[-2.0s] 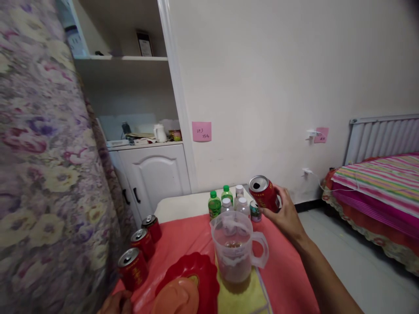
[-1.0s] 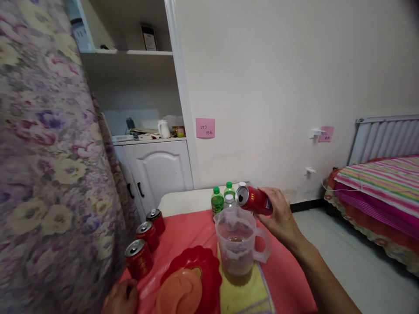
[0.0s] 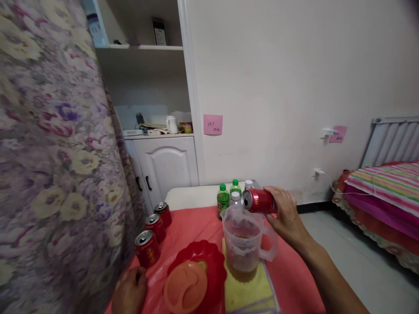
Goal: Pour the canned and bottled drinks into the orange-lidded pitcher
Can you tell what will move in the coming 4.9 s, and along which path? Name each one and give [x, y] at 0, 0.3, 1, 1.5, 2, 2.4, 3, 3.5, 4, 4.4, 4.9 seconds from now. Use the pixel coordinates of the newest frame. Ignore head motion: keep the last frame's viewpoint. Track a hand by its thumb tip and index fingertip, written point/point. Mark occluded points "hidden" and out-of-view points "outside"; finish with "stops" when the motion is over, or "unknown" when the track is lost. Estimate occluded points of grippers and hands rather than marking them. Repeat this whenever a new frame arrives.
red drink can: [259, 201] [258, 193] [252, 195] [251, 199] [251, 201] [250, 201] [251, 201] [251, 201] [251, 201] [252, 200] [254, 199]
right hand: [271, 211]/[263, 191] [271, 203]/[262, 184] [267, 203]/[256, 184] [267, 205]/[255, 186] [266, 205]/[252, 189] [265, 203]/[252, 188] [267, 203]/[253, 188] [268, 203]/[253, 188] stops

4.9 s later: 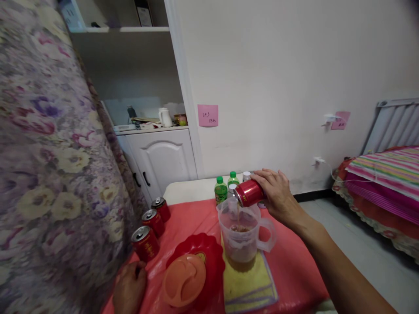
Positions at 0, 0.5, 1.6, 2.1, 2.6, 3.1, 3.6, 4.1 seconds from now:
right hand: [266, 193]/[251, 178] [265, 193]/[250, 178] [262, 191]/[249, 178] [263, 192]/[248, 181] [266, 192]/[250, 181] [269, 186]/[250, 177] [264, 184]/[242, 178] [259, 188]/[238, 181]

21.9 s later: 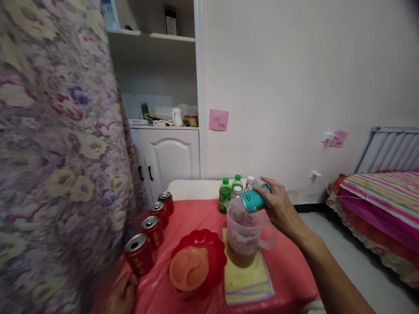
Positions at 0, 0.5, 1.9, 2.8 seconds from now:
teal drink can: [256, 199] [253, 202] [251, 204] [261, 228]
left hand: [136, 278]/[137, 285] [134, 279]/[137, 284] [132, 283]/[135, 292] [131, 291]/[134, 296]
right hand: [268, 201]/[253, 188] [272, 201]/[248, 190] [270, 201]/[247, 193] [257, 250]/[259, 210]

